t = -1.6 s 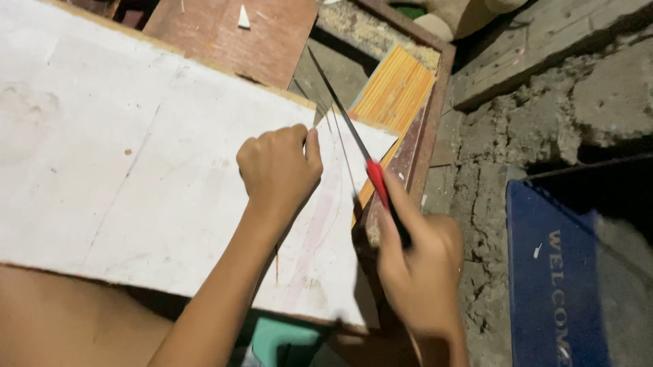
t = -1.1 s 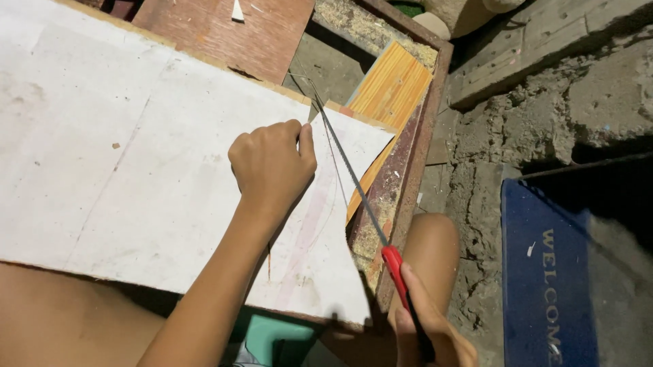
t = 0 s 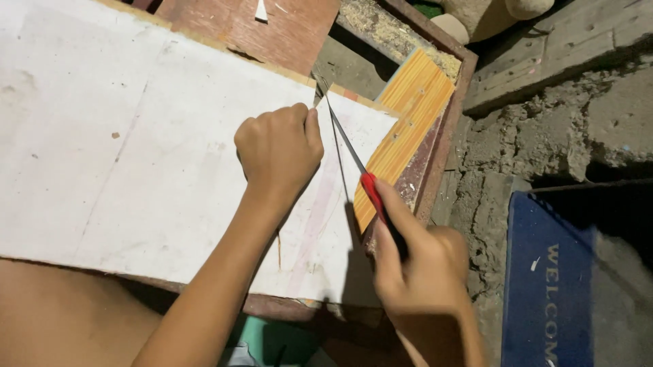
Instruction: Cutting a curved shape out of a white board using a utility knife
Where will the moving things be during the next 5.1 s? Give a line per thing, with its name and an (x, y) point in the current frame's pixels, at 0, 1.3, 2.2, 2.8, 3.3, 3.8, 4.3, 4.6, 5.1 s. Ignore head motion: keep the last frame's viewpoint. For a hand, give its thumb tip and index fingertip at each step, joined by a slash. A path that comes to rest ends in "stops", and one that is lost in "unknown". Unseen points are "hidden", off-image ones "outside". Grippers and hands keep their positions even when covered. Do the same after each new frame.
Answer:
red and black handled hand saw: (368, 182) (338, 113) (365, 159) (340, 116) (386, 189) (437, 257) (418, 235) (404, 219) (345, 133)
large white board: (171, 156) (170, 146) (169, 141) (170, 150) (172, 147) (175, 147) (180, 146) (181, 149) (177, 144)
right hand: (385, 228)/(382, 175) (348, 141)/(339, 109) (377, 199)/(374, 161) (349, 141)/(348, 106) (403, 244)/(402, 188) (461, 321)/(461, 269) unknown

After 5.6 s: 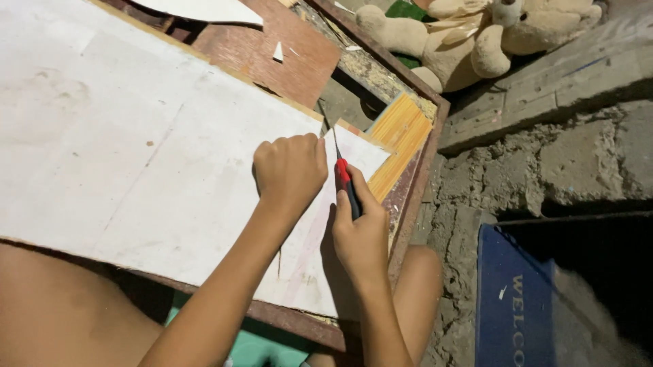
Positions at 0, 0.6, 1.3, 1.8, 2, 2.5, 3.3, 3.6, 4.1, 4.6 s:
red and black handled hand saw: (343, 168) (347, 164) (407, 263) (410, 315) (411, 313) (427, 298) (468, 262) (477, 253) (432, 242) (360, 182)
right hand: (342, 194)/(347, 164) (344, 196)/(351, 163) (423, 316)/(426, 269) outside/(427, 323) outside/(425, 317) (448, 361)/(438, 306) (513, 306)/(491, 262) (522, 300)/(496, 253) (461, 282)/(444, 239) (367, 207)/(363, 175)

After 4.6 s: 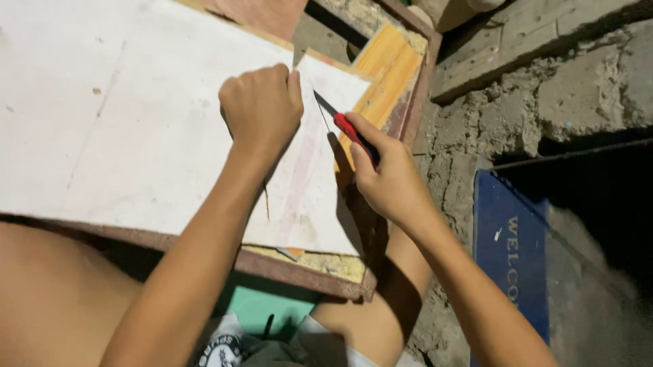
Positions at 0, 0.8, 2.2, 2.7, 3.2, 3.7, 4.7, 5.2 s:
red and black handled hand saw: (342, 122) (332, 121) (360, 151) (336, 134) (327, 123) (327, 125) (318, 109) (359, 174)
large white board: (153, 112) (151, 124) (153, 124) (153, 124) (154, 123) (154, 119) (138, 121) (141, 126)
left hand: (296, 79)/(282, 94) (295, 83)/(284, 103) (291, 79)/(283, 104) (290, 80)/(281, 103) (298, 86)/(287, 103) (300, 86)/(295, 103) (279, 69)/(270, 89) (275, 67)/(269, 91)
right hand: (351, 149)/(344, 114) (336, 144)/(334, 110) (374, 180)/(374, 144) (347, 161)/(342, 132) (332, 146)/(331, 113) (332, 151)/(333, 121) (326, 149)/(322, 112) (377, 222)/(374, 179)

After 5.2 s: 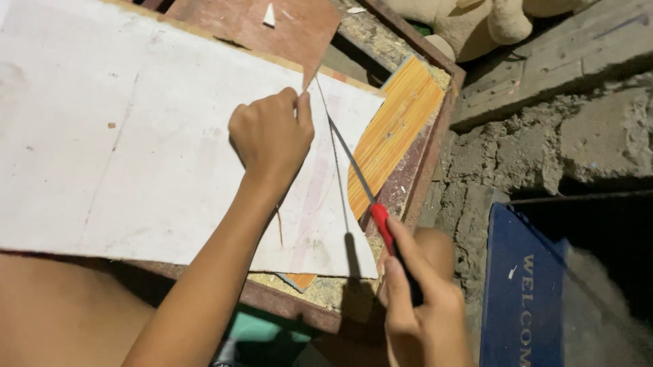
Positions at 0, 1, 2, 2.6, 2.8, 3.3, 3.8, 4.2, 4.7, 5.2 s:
red and black handled hand saw: (379, 212) (386, 209) (336, 151) (343, 160) (366, 207) (381, 218) (339, 154) (356, 160) (416, 231) (413, 214)
left hand: (301, 93)/(292, 115) (304, 96)/(292, 111) (307, 105)/(296, 118) (305, 109)/(294, 112) (307, 107)/(295, 113) (306, 108)/(295, 117) (306, 107)/(295, 116) (309, 105)/(297, 112) (306, 101)/(304, 110) (300, 85)/(297, 101)
right hand: (393, 265)/(394, 219) (403, 257)/(396, 209) (342, 175)/(339, 142) (351, 206)/(347, 157) (378, 262)/(377, 209) (396, 268)/(389, 218) (350, 180)/(345, 150) (364, 199)/(359, 160) (435, 287)/(435, 237) (431, 270)/(430, 216)

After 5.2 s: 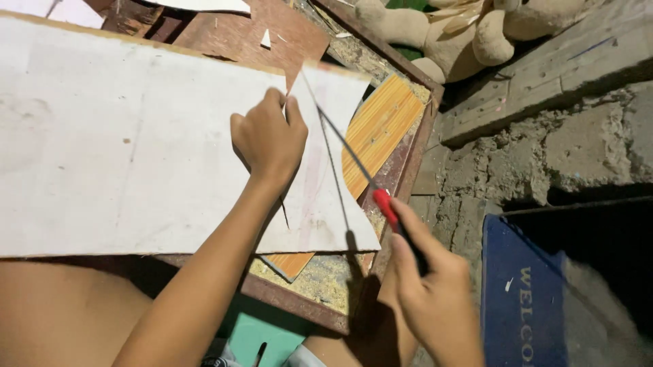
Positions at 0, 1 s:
red and black handled hand saw: (382, 199) (347, 165)
right hand: (398, 247)/(396, 200) (360, 191)/(351, 163)

